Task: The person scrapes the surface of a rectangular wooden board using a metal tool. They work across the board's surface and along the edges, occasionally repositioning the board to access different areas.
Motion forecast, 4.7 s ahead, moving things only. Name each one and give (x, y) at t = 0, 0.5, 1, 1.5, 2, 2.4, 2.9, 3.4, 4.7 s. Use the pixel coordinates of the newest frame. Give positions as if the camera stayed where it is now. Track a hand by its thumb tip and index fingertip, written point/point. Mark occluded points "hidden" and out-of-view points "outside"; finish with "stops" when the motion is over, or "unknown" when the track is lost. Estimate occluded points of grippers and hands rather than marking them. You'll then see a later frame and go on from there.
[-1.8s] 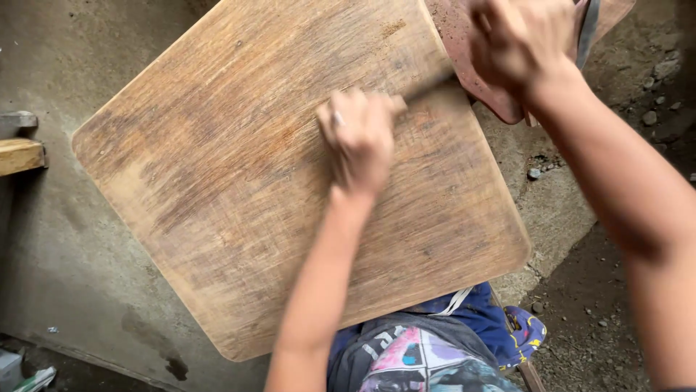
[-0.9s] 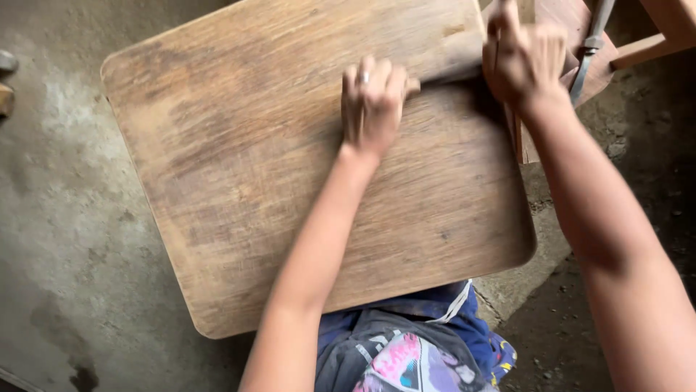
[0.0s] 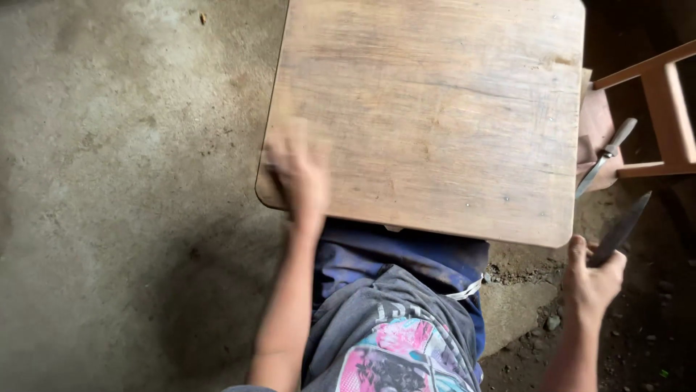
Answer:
rectangular wooden board: (426, 109) (437, 117) (421, 122) (422, 127) (424, 130) (413, 142) (424, 145) (421, 145) (426, 127)
dark-bladed scraping knife: (611, 240) (626, 232) (548, 139) (402, 93) (393, 79) (563, 73) (530, 99) (419, 125) (628, 229)
left hand: (334, 147)/(307, 129) (288, 173)/(286, 187) (300, 109)/(279, 111) (297, 77)/(285, 89) (293, 77)/(288, 89) (294, 78)/(289, 91) (288, 77)/(294, 97) (283, 80)/(289, 111) (289, 77)/(287, 105)
right hand: (580, 234)/(591, 247) (579, 211)/(604, 229) (549, 137)/(551, 149) (418, 116)/(412, 86) (407, 97)/(408, 67) (546, 83)/(558, 51) (508, 116)/(518, 92) (429, 145)/(430, 105) (610, 207)/(597, 227)

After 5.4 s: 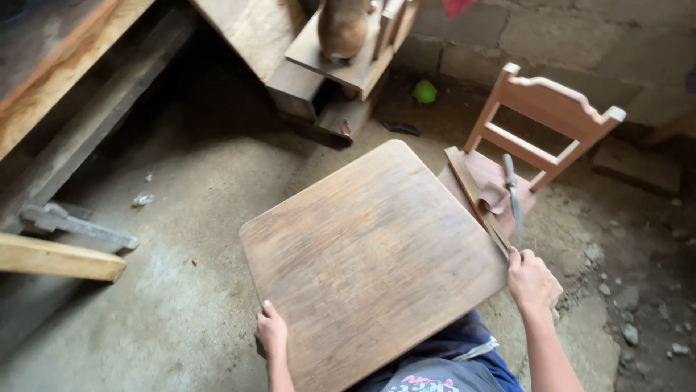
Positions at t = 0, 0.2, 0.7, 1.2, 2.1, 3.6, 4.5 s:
rectangular wooden board: (372, 267) (370, 272) (365, 269) (364, 270) (363, 268) (348, 260) (356, 262)
dark-bladed scraping knife: (505, 248) (438, 255) (394, 254) (392, 246) (303, 305) (379, 266) (431, 249)
left hand: (264, 301)/(269, 315) (260, 293)/(261, 303) (253, 281)/(259, 292) stops
right hand: (508, 248)/(516, 263) (435, 264)/(447, 270) (395, 269)/(393, 246) (391, 268)/(387, 240) (313, 315)/(307, 286) (392, 289)/(371, 252) (445, 280)/(425, 240)

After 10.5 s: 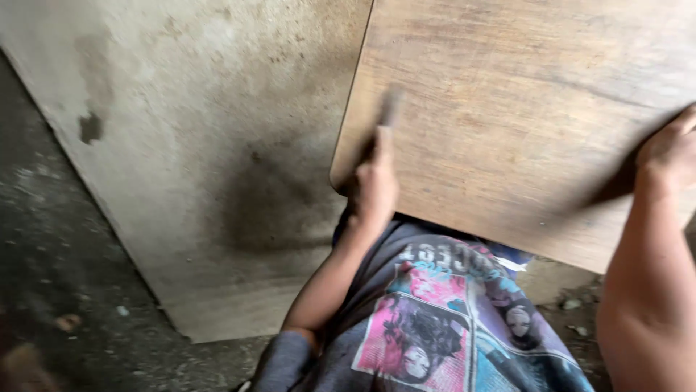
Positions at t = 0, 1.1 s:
rectangular wooden board: (533, 93) (537, 73)
dark-bladed scraping knife: (385, 122) (402, 154)
left hand: (380, 166)/(381, 127) (403, 174)/(393, 159)
right hand: outside/(689, 124) outside

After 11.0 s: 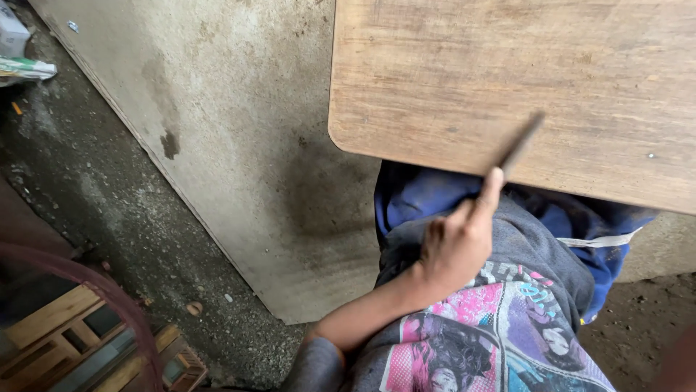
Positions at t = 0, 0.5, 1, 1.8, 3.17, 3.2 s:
dark-bladed scraping knife: (513, 155) (513, 135) (566, 135) (402, 58) (388, 13) (362, 2)
left hand: (482, 212)/(498, 169) (479, 198)/(495, 151) (523, 200)/(552, 163) (401, 117)/(395, 70) (370, 80)/(367, 22) (361, 77)/(359, 21)

